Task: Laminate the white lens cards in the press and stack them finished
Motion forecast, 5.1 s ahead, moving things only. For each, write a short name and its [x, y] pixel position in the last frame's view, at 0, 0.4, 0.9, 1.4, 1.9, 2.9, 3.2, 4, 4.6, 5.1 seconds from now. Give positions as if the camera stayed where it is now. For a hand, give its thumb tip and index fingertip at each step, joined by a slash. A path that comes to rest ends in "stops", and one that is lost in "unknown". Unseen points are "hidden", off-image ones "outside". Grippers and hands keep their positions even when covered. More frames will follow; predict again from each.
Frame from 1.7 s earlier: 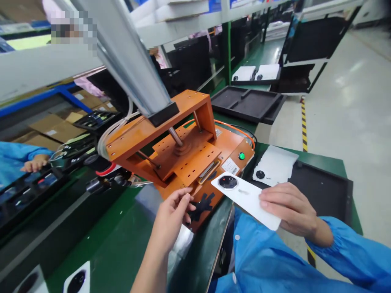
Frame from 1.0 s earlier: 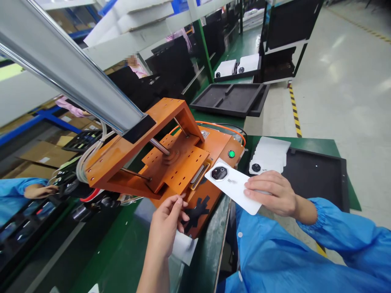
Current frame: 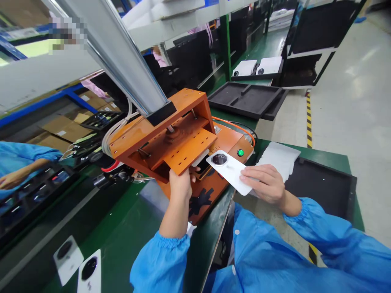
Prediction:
white lens card: [199, 160] [210, 199] [228, 242] [225, 216] [226, 216] [273, 173] [264, 177] stops
white lens card: [231, 171] [209, 157] [198, 160] [198, 162] [198, 162] hidden hidden hidden hidden hidden
white lens card: [68, 260] [68, 260] [68, 260] [68, 260] [68, 260] [68, 260] [68, 260] [68, 260] [68, 260] [65, 245]
left hand: [192, 157]/[187, 159] [204, 206]/[208, 204] [214, 259]/[223, 262] [212, 230]/[215, 232] [211, 231]/[214, 232] [194, 281]/[186, 263] outside/[191, 273] [156, 256]/[155, 250] [157, 272]/[153, 243] unknown
right hand: [251, 182]/[241, 179] [220, 162]/[212, 162] [201, 161]/[197, 163] [242, 168]/[236, 160] [253, 167]/[246, 157] [270, 174]/[272, 171] [254, 186]/[250, 182] [154, 253]/[153, 253] [175, 261]/[170, 264] [189, 257]/[183, 262]

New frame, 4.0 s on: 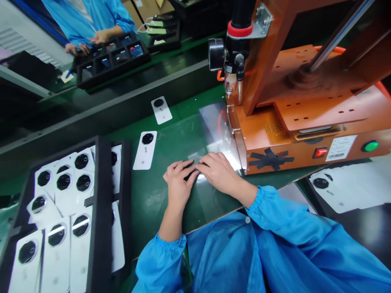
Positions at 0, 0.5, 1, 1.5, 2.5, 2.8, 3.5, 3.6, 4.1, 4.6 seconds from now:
white lens card: [161, 110] [161, 110] [166, 108] [171, 106] [196, 186] stops
left hand: [197, 171]/[197, 166] [194, 181]/[199, 161] unknown
right hand: [200, 169]/[198, 168] [220, 190]/[216, 188] [232, 197]/[228, 196] [232, 197]/[231, 199] [192, 171]/[193, 175] [193, 171]/[194, 175] [193, 168]/[195, 172] [194, 168]/[195, 172] [193, 170]/[196, 171] [204, 177]/[199, 174]

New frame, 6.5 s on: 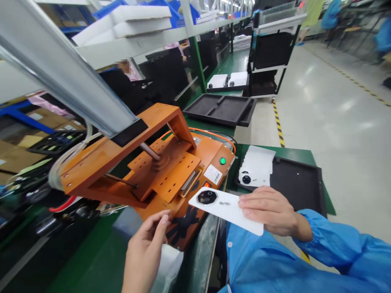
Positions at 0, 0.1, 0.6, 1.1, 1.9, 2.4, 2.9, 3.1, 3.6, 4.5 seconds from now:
white lens card: hidden hidden [178, 178] [191, 231] [109, 269] [107, 266] [229, 232] [244, 200] [249, 180] [246, 182]
white lens card: [227, 209] [228, 205] [222, 187] [182, 171] [182, 177] [182, 177] [182, 177] hidden hidden hidden
left hand: [167, 217]/[166, 214] [168, 216]/[168, 213] [174, 177]/[173, 177] [185, 259]/[174, 238] [186, 220]/[130, 246] [183, 219]/[129, 243] [243, 264]/[244, 240] [245, 253]/[240, 230] [238, 269]/[242, 255] outside
right hand: [255, 219]/[243, 214] [254, 214]/[244, 210] [245, 196]/[233, 194] [195, 173]/[185, 174] [214, 161]/[211, 154] [222, 157]/[229, 146] [244, 243]/[235, 227] [246, 194]/[247, 193] [253, 178]/[253, 175] outside

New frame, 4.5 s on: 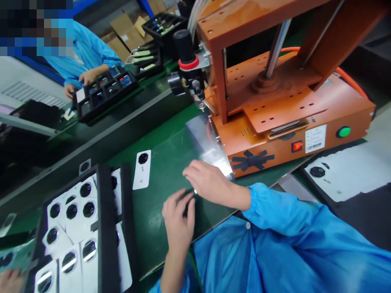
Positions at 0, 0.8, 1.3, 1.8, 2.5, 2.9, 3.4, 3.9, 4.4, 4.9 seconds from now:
white lens card: [142, 169] [142, 169] [142, 169] [166, 182] [205, 202] [205, 200] [203, 198] [203, 198] [203, 198] [199, 200]
left hand: [193, 202]/[194, 194] [188, 177]/[187, 172] [193, 182]/[182, 164] unknown
right hand: [191, 176]/[188, 178] [188, 173]/[189, 174] [212, 191]/[207, 192] [211, 197]/[207, 198] [193, 177]/[196, 181] [191, 182]/[193, 185] [192, 183]/[194, 186] [193, 182]/[195, 185] [193, 181]/[196, 184] [205, 202]/[197, 198]

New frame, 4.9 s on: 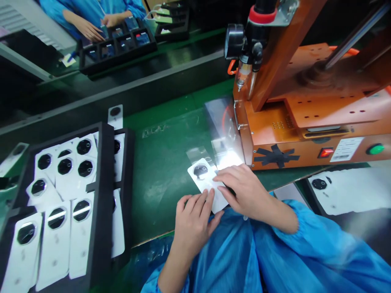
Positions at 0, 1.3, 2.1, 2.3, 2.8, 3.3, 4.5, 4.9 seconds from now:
white lens card: hidden hidden hidden outside outside [217, 134] [241, 129] [348, 222]
white lens card: [208, 185] outside outside outside outside [343, 113] [359, 123] [359, 123]
left hand: [219, 211]/[214, 193] [310, 139]/[284, 132] [323, 141]/[291, 134] [340, 131]/[308, 127] [343, 153]/[302, 130] [225, 168]/[219, 150] [265, 160]/[234, 133] [279, 235]/[305, 237]
right hand: [220, 187]/[212, 182] outside outside outside [369, 156]/[366, 146] [327, 123]/[311, 120] [373, 159]/[386, 175] [327, 227]/[310, 209]

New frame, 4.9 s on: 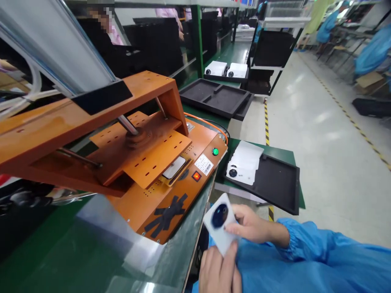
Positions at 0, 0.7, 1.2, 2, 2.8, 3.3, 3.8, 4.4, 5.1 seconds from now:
white lens card: [222, 223] [236, 171] [235, 175] stops
clear plastic film strip: [124, 292] [124, 292] [124, 292] outside outside hidden hidden hidden hidden
left hand: [226, 263]/[234, 243] [184, 291]/[189, 272] outside outside outside unknown
right hand: [227, 229]/[219, 220] [236, 171]/[236, 166] [191, 262]/[178, 279] outside outside outside [135, 292]/outside outside [122, 285]/[135, 283]

